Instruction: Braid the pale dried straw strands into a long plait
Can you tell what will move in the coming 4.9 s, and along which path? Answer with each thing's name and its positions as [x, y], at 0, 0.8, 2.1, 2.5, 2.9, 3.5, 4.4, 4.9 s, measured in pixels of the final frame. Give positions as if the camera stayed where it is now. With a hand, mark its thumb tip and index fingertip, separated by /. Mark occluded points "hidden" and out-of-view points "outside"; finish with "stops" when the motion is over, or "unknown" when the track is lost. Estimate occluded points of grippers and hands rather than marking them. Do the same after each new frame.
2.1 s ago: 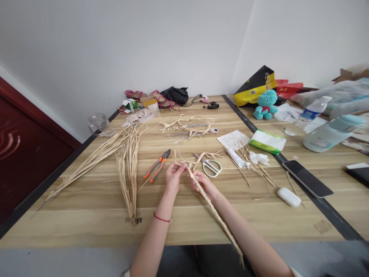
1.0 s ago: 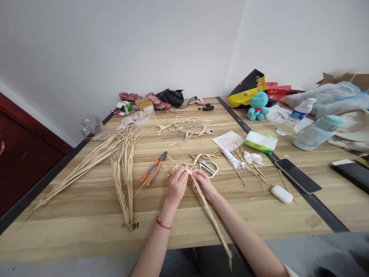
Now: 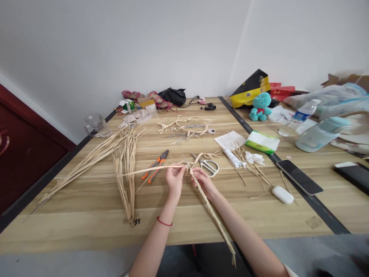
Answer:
long straw plait on a wire with a loose strand: [205, 200] [205, 202] [205, 197] [201, 173] [201, 171] stops
left hand: [186, 168]/[180, 166] [188, 170]/[184, 165] [186, 168]/[184, 165] [181, 166]/[178, 165] [181, 166]/[178, 165] [183, 167]/[180, 166] [187, 168]/[184, 166] [192, 172]/[188, 172]
right hand: [194, 175]/[193, 172] [195, 174]/[193, 167] [198, 183]/[192, 169] [215, 181]/[207, 175] [209, 162]/[209, 154] [216, 171]/[216, 165] [190, 177]/[190, 183] [193, 173]/[202, 166]

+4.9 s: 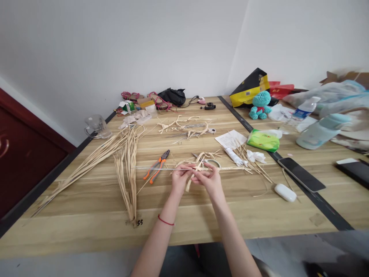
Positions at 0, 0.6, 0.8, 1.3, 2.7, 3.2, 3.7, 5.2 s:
right hand: [196, 171]/[204, 165] [201, 166]/[201, 169] [212, 160]/[213, 163] [230, 142]/[227, 146] [199, 164]/[198, 166] stops

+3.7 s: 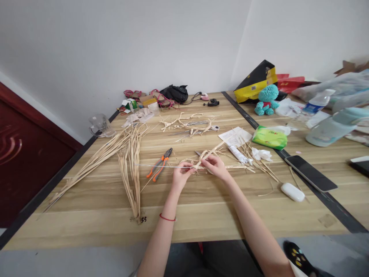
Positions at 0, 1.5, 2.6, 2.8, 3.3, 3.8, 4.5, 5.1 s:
right hand: [202, 161]/[202, 164] [202, 161]/[201, 163] [201, 166]/[199, 166] [200, 169]/[199, 168] [200, 166]/[199, 165] stops

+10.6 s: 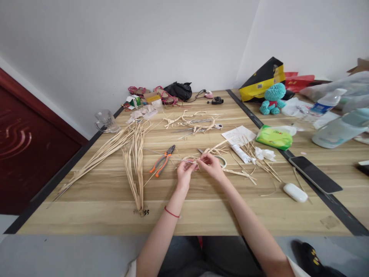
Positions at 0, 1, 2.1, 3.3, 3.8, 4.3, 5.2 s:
right hand: [199, 161]/[200, 161] [199, 160]/[203, 164] [200, 160]/[204, 158] [201, 160]/[210, 159] [201, 159]/[209, 160] [201, 159]/[208, 159] [198, 164]/[199, 163]

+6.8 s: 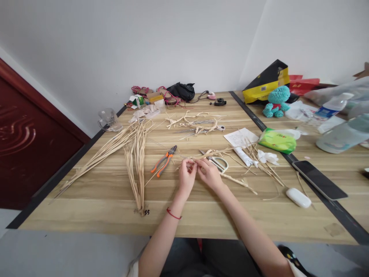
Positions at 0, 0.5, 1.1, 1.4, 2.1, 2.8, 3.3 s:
left hand: [197, 165]/[193, 163] [196, 165]/[194, 162] [191, 160]/[189, 161] [191, 162]/[189, 162] [195, 163]/[194, 163] stops

